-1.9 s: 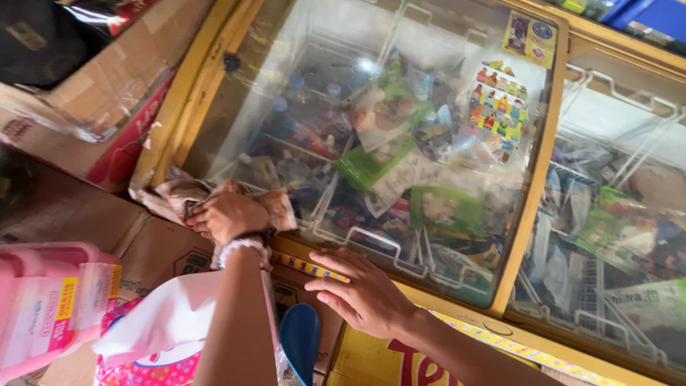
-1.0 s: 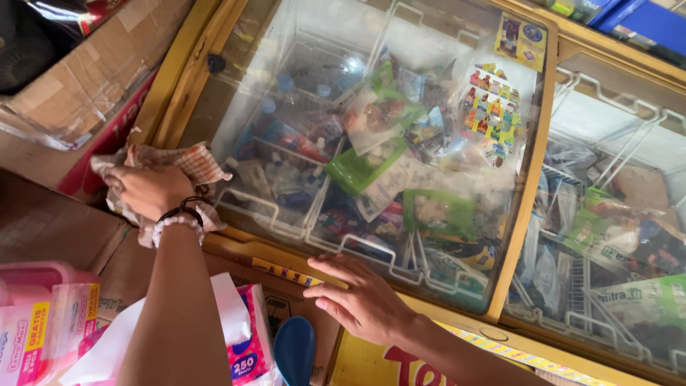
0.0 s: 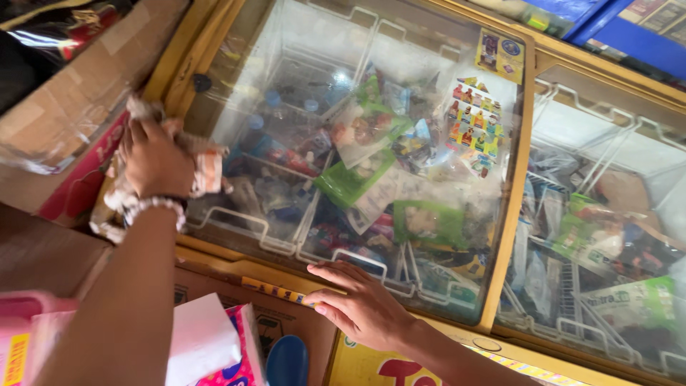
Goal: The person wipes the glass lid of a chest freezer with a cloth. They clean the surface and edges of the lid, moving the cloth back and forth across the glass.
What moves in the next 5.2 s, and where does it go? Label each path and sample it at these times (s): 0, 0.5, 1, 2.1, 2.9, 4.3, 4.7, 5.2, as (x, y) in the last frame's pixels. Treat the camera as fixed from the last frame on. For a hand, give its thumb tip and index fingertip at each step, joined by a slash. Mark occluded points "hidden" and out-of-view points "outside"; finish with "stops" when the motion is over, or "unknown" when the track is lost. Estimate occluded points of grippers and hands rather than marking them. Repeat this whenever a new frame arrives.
orange-and-white checked cloth: (161, 161) (146, 210) (203, 144) (195, 139) (195, 152) (297, 152) (299, 142) (316, 75)
left hand: (174, 140)/(146, 116) (180, 202)/(125, 178) (231, 123)/(209, 96) (219, 121)/(186, 99) (217, 129)/(194, 107) (347, 147)/(329, 120) (338, 133)/(313, 106) (356, 74)/(345, 48)
right hand: (318, 310)/(308, 300) (293, 324)/(284, 314) (283, 294)/(276, 284) (307, 285)/(298, 275) (274, 266)/(265, 257) (312, 158)/(306, 143) (307, 155)/(298, 130) (333, 75)/(328, 54)

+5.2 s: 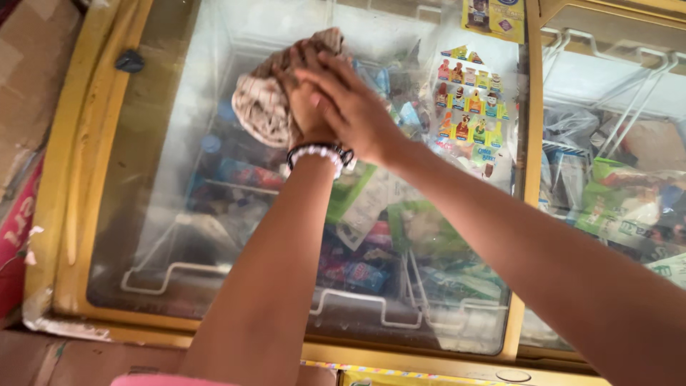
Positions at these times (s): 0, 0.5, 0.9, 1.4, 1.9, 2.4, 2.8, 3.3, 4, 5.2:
orange-and-white checked cloth: (289, 91) (396, 118) (388, 225) (247, 234) (276, 91) (424, 118) (479, 210) (482, 261) (499, 81) (500, 218)
left hand: (341, 72)/(321, 41) (441, 133)/(439, 89) (438, 225)/(422, 180) (297, 216)/(262, 183) (333, 87)/(311, 47) (469, 132)/(477, 86) (517, 234)/(534, 192) (515, 300)/(545, 258) (530, 99)/(536, 74) (536, 256)/(544, 218)
right hand: (312, 99)/(300, 70) (431, 139)/(425, 111) (410, 266)/(397, 232) (265, 263)/(232, 243) (307, 106)/(292, 79) (460, 138)/(454, 110) (503, 249)/(509, 213) (489, 302)/(504, 267) (523, 85)/(533, 63) (508, 252)/(532, 216)

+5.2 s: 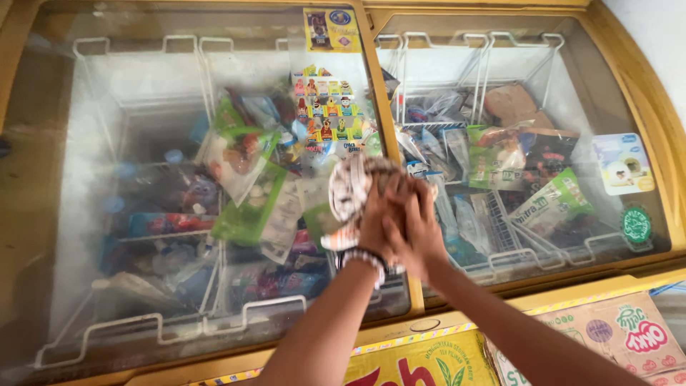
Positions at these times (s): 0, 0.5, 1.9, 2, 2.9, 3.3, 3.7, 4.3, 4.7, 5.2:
orange-and-white checked cloth: (375, 195) (391, 288) (379, 159) (379, 152) (352, 57) (344, 33) (340, 8) outside (330, 18) (320, 88)
left hand: (414, 217)/(410, 185) (442, 314)/(440, 271) (387, 185)/(377, 135) (388, 178)/(376, 128) (358, 77)/(347, 37) (356, 47)/(340, 23) (347, 22)/(333, 2) (333, 27)/outside (332, 56)/(313, 12) (331, 116)/(312, 84)
right hand: (385, 221)/(395, 187) (409, 334)/(418, 288) (364, 217)/(381, 154) (363, 205)/(381, 144) (343, 95)/(357, 43) (346, 62)/(354, 27) (339, 30)/(341, 3) (337, 26)/outside (334, 62)/(335, 29) (334, 136)/(328, 103)

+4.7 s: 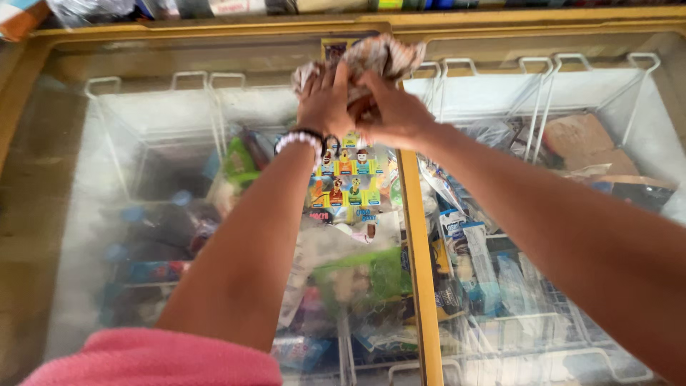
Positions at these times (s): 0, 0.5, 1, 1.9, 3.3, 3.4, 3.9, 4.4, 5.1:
orange-and-white checked cloth: (360, 75) (332, 189) (304, 303) (289, 237) (400, 305) (401, 330) outside outside (267, 368)
left hand: (364, 116)/(341, 64) (347, 221)/(324, 177) (311, 352)/(291, 297) (273, 266)/(267, 229) (373, 340)/(385, 301) (374, 367)/(385, 328) outside outside outside/(245, 364)
right hand: (361, 134)/(364, 91) (345, 257)/(341, 209) (323, 355)/(316, 308) (294, 285)/(277, 255) (400, 365)/(394, 338) outside/(397, 361) outside outside outside

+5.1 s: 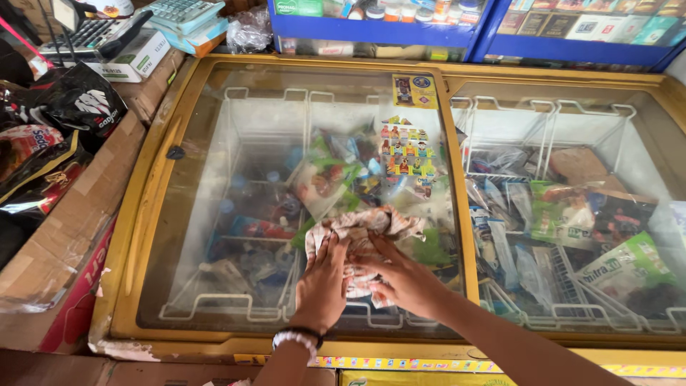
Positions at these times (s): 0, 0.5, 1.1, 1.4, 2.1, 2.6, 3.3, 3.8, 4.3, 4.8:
orange-and-white checked cloth: (359, 242) (399, 220) (437, 280) (402, 298) (315, 245) (247, 200) (185, 141) (204, 112) (248, 84) (327, 93)
left hand: (344, 275)/(345, 238) (379, 246)/(388, 205) (412, 311)/(428, 271) (380, 336)/(387, 291) (298, 281)/(297, 241) (227, 244)/(213, 209) (194, 239)/(170, 203) (207, 229)/(187, 198) (219, 230)/(201, 193) (226, 232)/(208, 195)
right hand: (367, 287)/(354, 262) (401, 259)/(397, 234) (444, 324)/(435, 300) (408, 350)/(395, 323) (324, 297)/(306, 266) (254, 247)/(229, 214) (191, 169)/(173, 143) (205, 134)/(192, 112) (242, 104)/(235, 83) (318, 112)/(319, 90)

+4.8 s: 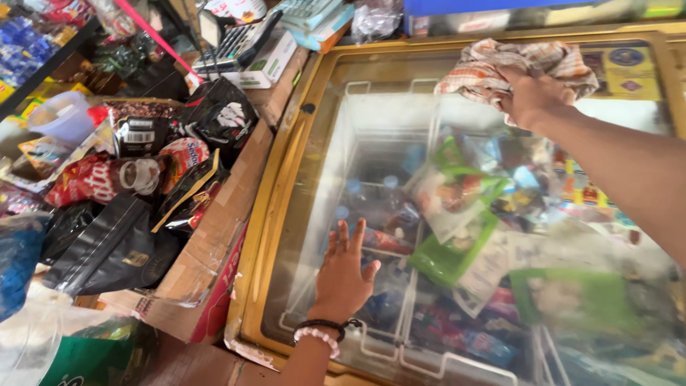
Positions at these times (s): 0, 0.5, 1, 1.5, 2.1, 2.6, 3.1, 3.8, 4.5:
orange-and-white checked cloth: (514, 73) (577, 110) (487, 171) (466, 134) (540, 78) (625, 98) (655, 171) (542, 223) (415, 171)
left hand: (377, 264)/(359, 219) (463, 263)/(434, 209) (480, 277)/(451, 209) (487, 271)/(454, 204) (487, 264)/(453, 202) unknown
right hand: (498, 103)/(501, 69) (558, 146)/(562, 110) (483, 211)/(476, 176) (465, 161)/(452, 132) (526, 101)/(519, 71) (605, 128)/(610, 94) (628, 204)/(627, 171) (531, 269)/(539, 231) (454, 221)/(457, 185)

